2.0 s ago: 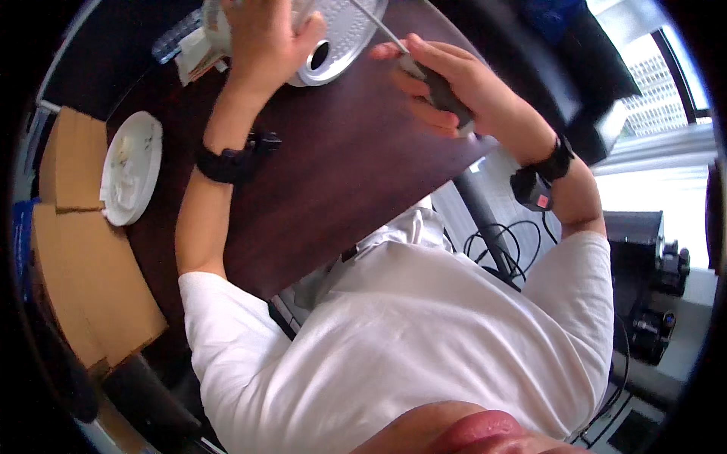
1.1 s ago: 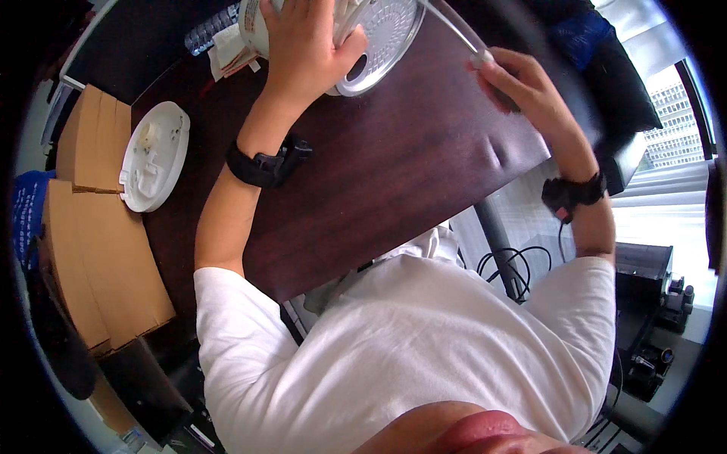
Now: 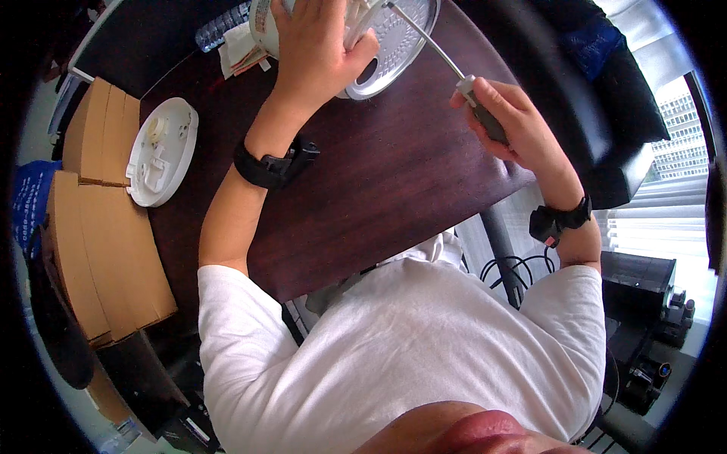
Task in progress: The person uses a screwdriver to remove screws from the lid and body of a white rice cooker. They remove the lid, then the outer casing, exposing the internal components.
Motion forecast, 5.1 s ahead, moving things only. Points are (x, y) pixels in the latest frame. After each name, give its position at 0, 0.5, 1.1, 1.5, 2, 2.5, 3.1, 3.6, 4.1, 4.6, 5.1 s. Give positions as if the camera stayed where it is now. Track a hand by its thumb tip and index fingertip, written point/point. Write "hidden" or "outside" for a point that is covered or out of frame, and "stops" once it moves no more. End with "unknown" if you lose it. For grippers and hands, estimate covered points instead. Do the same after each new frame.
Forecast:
gray-handled screwdriver: (466, 85) (461, 88) (473, 78) (500, 26) (471, 87) (465, 86) (496, 44) (475, 76) (458, 90) stops
right hand: (474, 77)/(452, 108) (471, 81)/(447, 110) (476, 78)/(464, 102) (501, 42)/(503, 10) (483, 80)/(458, 111) (475, 79)/(454, 113) (491, 60)/(499, 35) (473, 80)/(461, 95) (465, 84)/(445, 115) (462, 87)/(445, 113) (460, 87)/(445, 113)

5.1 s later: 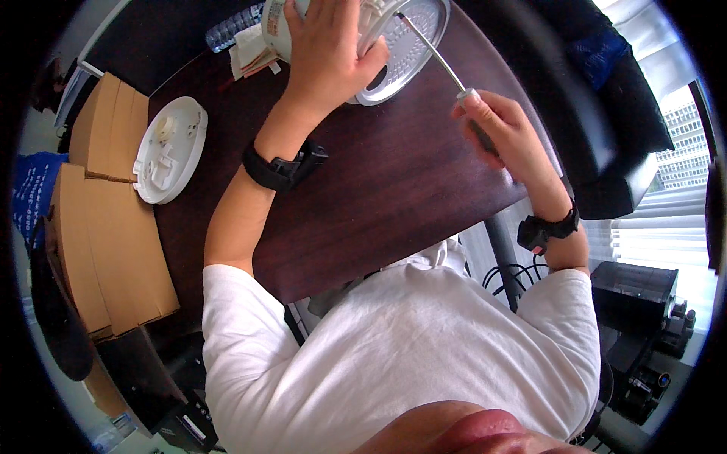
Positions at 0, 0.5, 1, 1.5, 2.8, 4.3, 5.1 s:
gray-handled screwdriver: (466, 95) (473, 90) (503, 32) (500, 65) (506, 33) (483, 73) (503, 6)
right hand: (468, 95)/(453, 120) (464, 94)/(464, 113) (499, 42)/(503, 14) (494, 70)/(483, 80) (505, 41)/(508, 18) (471, 89)/(481, 78) (519, 16)/(522, 3)

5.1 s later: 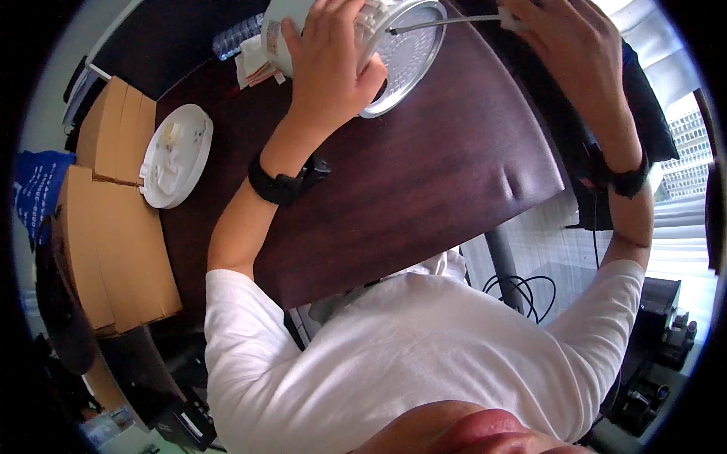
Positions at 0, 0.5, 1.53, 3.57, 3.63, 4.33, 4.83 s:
white rice cooker: (352, 40) (354, 27) stops
gray-handled screwdriver: (503, 17) (490, 53) (497, 109) (509, 78) (514, 71) (497, 105) (494, 104)
left hand: (375, 52)/outside (376, 62)/outside (399, 51)/outside stops
right hand: (520, 27)/(523, 14) (474, 61)/(471, 62) (483, 122)/(500, 134) (499, 95)/(506, 71) (509, 82)/(512, 54) (484, 121)/(488, 105) (478, 120)/(485, 107)

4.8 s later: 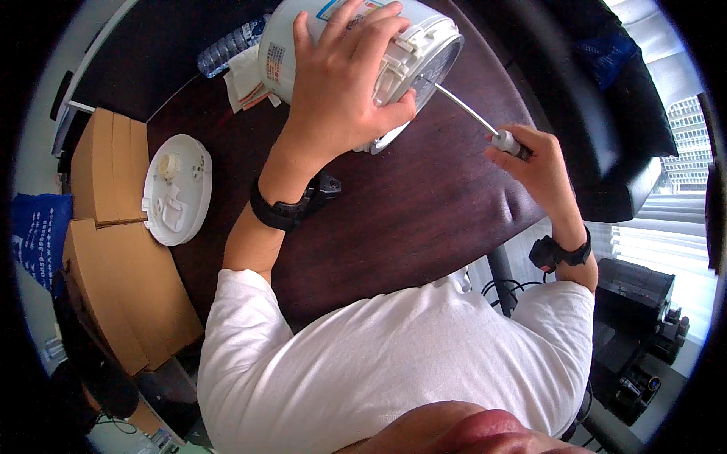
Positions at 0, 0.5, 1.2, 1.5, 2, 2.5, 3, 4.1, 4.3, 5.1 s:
gray-handled screwdriver: (501, 138) (524, 109) (519, 120) (499, 144) (500, 140) (532, 90) (510, 121) (435, 90) (432, 98) (451, 85)
right hand: (484, 156)/(491, 139) (522, 118)/(526, 93) (506, 132)/(511, 110) (481, 165)/(484, 153) (483, 157)/(484, 149) (540, 98)/(537, 75) (475, 130)/(475, 123) (413, 99)/(427, 71) (415, 100)/(425, 74) (410, 90)/(426, 80)

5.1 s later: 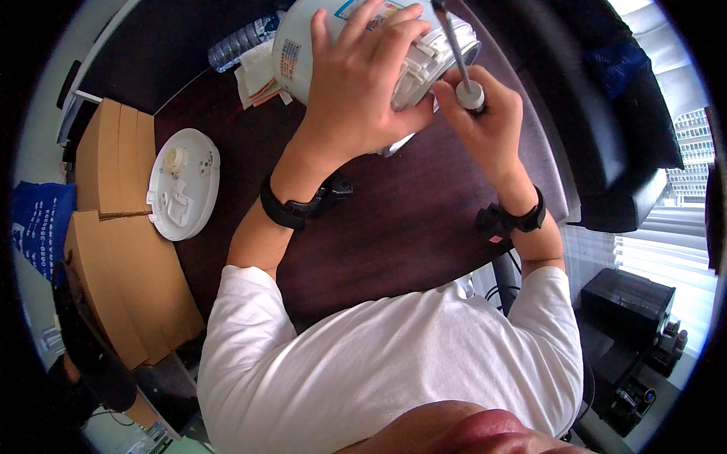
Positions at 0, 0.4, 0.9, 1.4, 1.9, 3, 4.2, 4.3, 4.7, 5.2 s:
white rice cooker: (371, 59) (373, 57) (370, 58) (378, 50) (378, 50) (380, 70) (365, 113) (370, 117) stops
gray-handled screwdriver: (468, 90) (493, 98) (485, 96) (505, 94) (501, 94) (481, 57) (489, 99) (503, 101) (499, 181) (503, 192)
small screw: hidden hidden (452, 98) (217, 144) hidden hidden hidden hidden hidden hidden
left hand: (427, 93)/(435, 28) (439, 107)/(439, 27) (433, 103)/(450, 95) (219, 151)/(215, 145) (170, 163)/(169, 165) (374, 119)/(322, 49) (403, 118)/(435, 62) (419, 132)/(456, 83) (433, 133)/(470, 86) (428, 132)/(466, 85)
right hand: (427, 92)/(443, 83) (449, 99)/(450, 93) (441, 102)/(435, 92) (483, 85)/(478, 93) (477, 89)/(475, 100) (467, 50)/(452, 48) (474, 96)/(466, 102) (496, 101)/(488, 103) (497, 188)/(483, 173) (499, 202)/(486, 185)

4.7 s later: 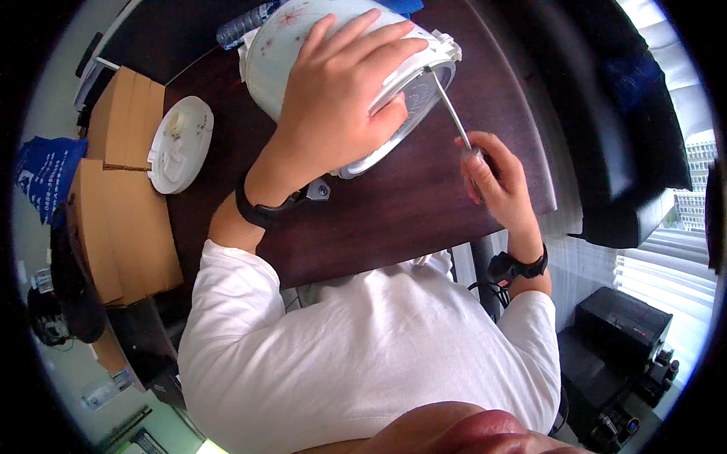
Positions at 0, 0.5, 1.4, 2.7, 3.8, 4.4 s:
gray-handled screwdriver: (470, 151) (473, 161) (486, 171) (516, 130) (535, 125) (490, 162)
right hand: (467, 156)/(456, 143) (467, 169)/(457, 155) (485, 173)/(468, 168) (522, 151)/(520, 125) (531, 139)/(545, 112) (491, 168)/(478, 175)

